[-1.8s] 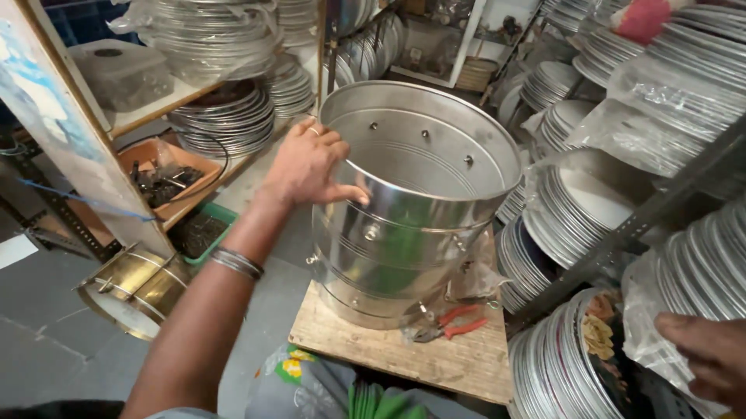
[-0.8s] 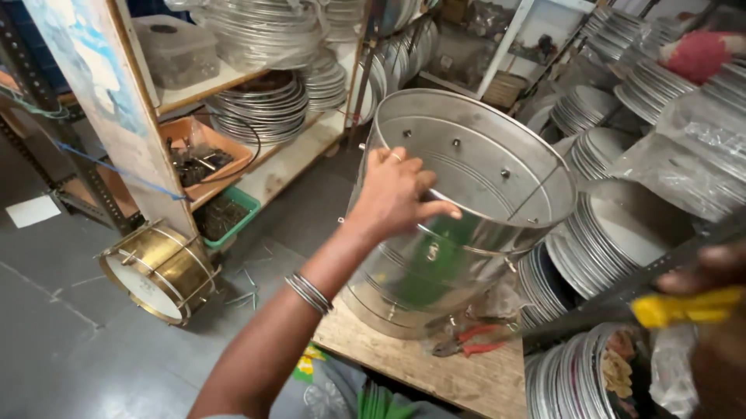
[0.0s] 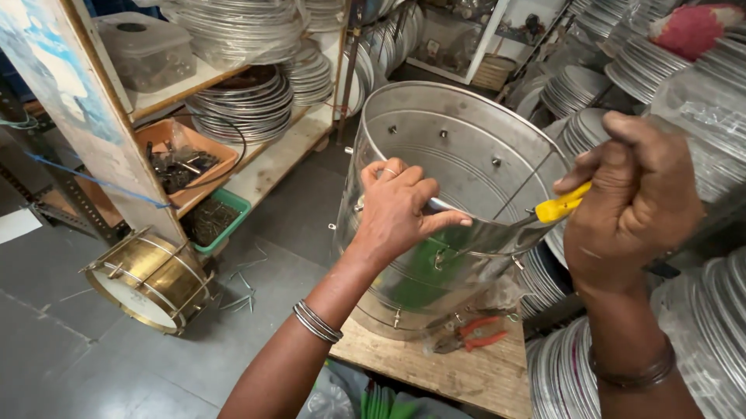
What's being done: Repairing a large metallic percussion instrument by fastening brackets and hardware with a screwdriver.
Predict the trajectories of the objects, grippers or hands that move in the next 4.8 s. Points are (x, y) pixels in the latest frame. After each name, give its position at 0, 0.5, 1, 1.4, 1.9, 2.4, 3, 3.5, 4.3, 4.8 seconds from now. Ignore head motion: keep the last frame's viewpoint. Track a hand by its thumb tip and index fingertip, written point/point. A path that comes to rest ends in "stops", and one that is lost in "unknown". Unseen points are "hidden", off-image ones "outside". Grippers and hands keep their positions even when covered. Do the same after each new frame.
large steel drum shell: (449, 212) (450, 205) (453, 206) (453, 205) (453, 204) (453, 207) (451, 210) (449, 209) (433, 212) (431, 213)
yellow-handled screwdriver: (530, 216) (522, 242) (517, 247) (515, 248) (517, 250) (518, 247) (553, 219) (566, 221) (462, 206) (448, 193)
left hand: (467, 225)/(426, 203) (468, 227)/(427, 205) (437, 225)/(411, 197) (426, 227)/(405, 195) (425, 226)/(402, 196) (409, 212)/(384, 173) (420, 213)/(393, 174) (456, 230)/(422, 198) (420, 214)/(389, 177) (419, 216)/(391, 177)
right hand: (616, 136)/(606, 129) (590, 202)/(582, 193) (537, 260)/(559, 224) (528, 248)/(558, 241) (532, 253)/(550, 230) (535, 253)/(552, 230) (592, 222)/(585, 192) (607, 221)/(605, 191) (508, 206)/(487, 177) (492, 180)/(468, 157)

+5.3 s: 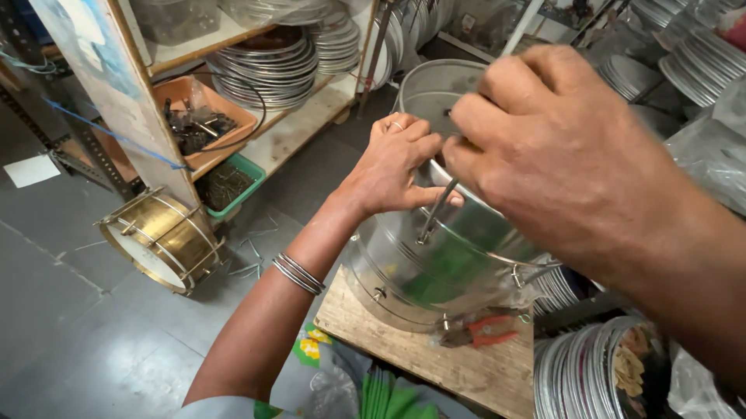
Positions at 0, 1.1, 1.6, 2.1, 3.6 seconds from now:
large steel drum shell: (460, 204) (474, 192) (471, 186) (480, 185) (486, 211)
yellow-handled screwdriver: (452, 184) (495, 207) (506, 216) (526, 230) (595, 236)
left hand: (459, 209)/(434, 156) (454, 215)/(421, 174) (449, 213)/(418, 174) (452, 212)/(418, 174) (461, 198)/(420, 166)
right hand: (488, 162)/(483, 150) (549, 230)/(515, 179) (544, 228)/(523, 193) (562, 251)/(547, 210) (676, 250)/(639, 202)

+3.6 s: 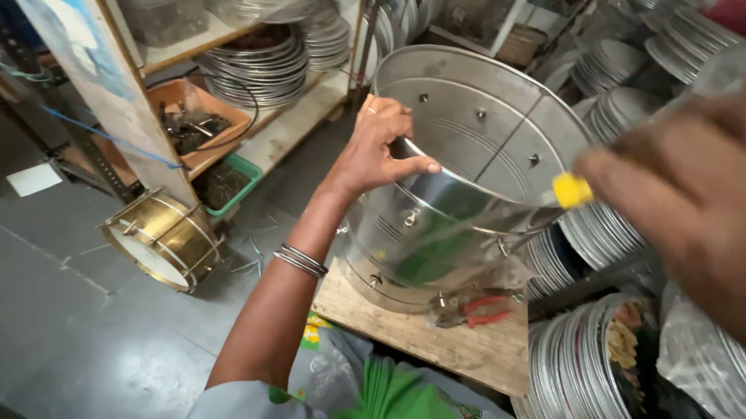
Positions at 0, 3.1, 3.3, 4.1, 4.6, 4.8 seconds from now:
large steel drum shell: (460, 186) (473, 194) (473, 189) (479, 193) (476, 190) (475, 188)
yellow-handled screwdriver: (550, 198) hidden (528, 358) (567, 258) (514, 208) (493, 187)
left hand: (436, 175)/(397, 148) (509, 188)/(476, 155) (448, 146)/(418, 136) (448, 146)/(422, 148) stops

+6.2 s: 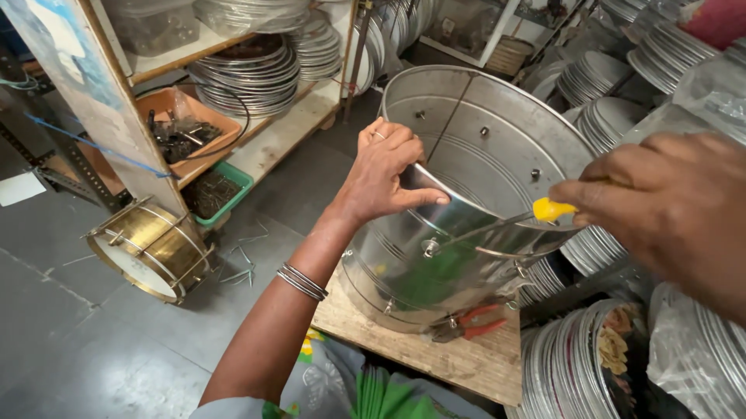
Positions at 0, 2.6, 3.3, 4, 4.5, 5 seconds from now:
large steel drum shell: (469, 204) (469, 215) (485, 206) (480, 208) (477, 197) (421, 194)
yellow-handled screwdriver: (527, 215) hidden (535, 352) (493, 331) (480, 331) (478, 337)
left hand: (446, 206)/(410, 169) (416, 148)/(399, 141) (509, 246)/(464, 207) (490, 252)/(448, 217) (469, 280)/(424, 246) (355, 315)/(329, 262)

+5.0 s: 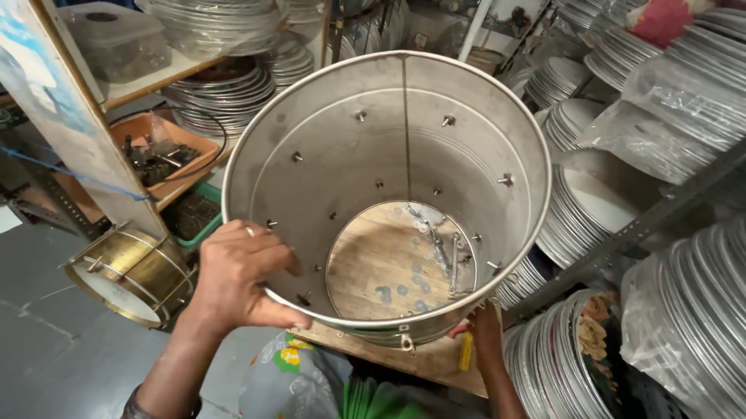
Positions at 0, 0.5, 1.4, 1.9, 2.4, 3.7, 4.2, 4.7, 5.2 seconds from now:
large steel drum shell: (388, 200) (316, 197) (381, 141) (420, 205) (417, 198) (424, 188) (422, 191) (417, 189) (411, 189)
yellow-handled screwdriver: (467, 338) (467, 338) (467, 338) hidden hidden (474, 331) (493, 368) (560, 318) (528, 289)
left hand: (315, 324)/(289, 274) (162, 269)/(138, 207) (283, 285)/(335, 272) (348, 308)/(392, 299) (345, 285)/(350, 302) (403, 175)/(395, 176) (405, 172)/(395, 174) (406, 171)/(394, 173) (409, 177)/(397, 177)
right hand: (480, 302)/(469, 298) (480, 272)/(461, 269) (404, 175)/(450, 193) (387, 238)/(425, 240) (442, 199)/(452, 214) (463, 344)/(473, 339) (492, 355)/(489, 357) (575, 342)/(580, 312) (593, 333)/(569, 287)

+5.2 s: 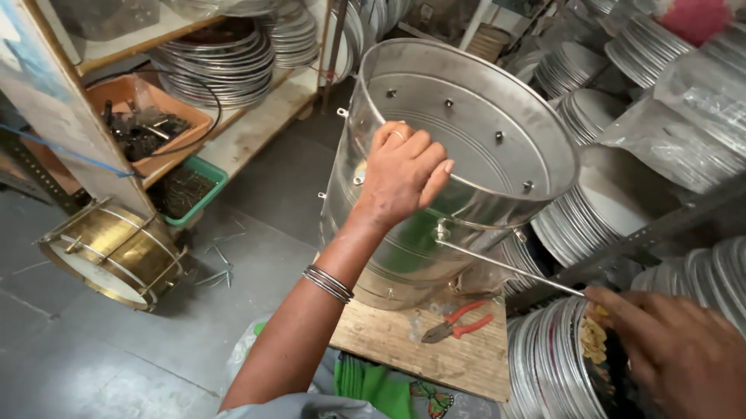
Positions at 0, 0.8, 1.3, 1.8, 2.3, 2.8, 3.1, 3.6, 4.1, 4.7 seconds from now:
yellow-handled screwdriver: (559, 287) (571, 242) (525, 255) (400, 282) (375, 242) (365, 216) (444, 184) (501, 274) (411, 254) (403, 244)
left hand: (449, 163)/(436, 162) (452, 166)/(436, 164) (460, 187)/(435, 167) (464, 195)/(451, 164) (325, 242)/(315, 222) (318, 195)/(294, 173) (450, 157)/(440, 109) (526, 309)/(537, 300) (401, 316)/(408, 298) (369, 259)/(399, 268)
right hand: (617, 335)/(597, 288) (637, 255)/(592, 232) (555, 278)/(543, 248) (384, 288)/(371, 291) (332, 249)/(316, 253) (452, 256)/(465, 227) (407, 279)/(435, 245) (445, 325)/(442, 312) (410, 264)/(409, 256) (402, 253)/(393, 249)

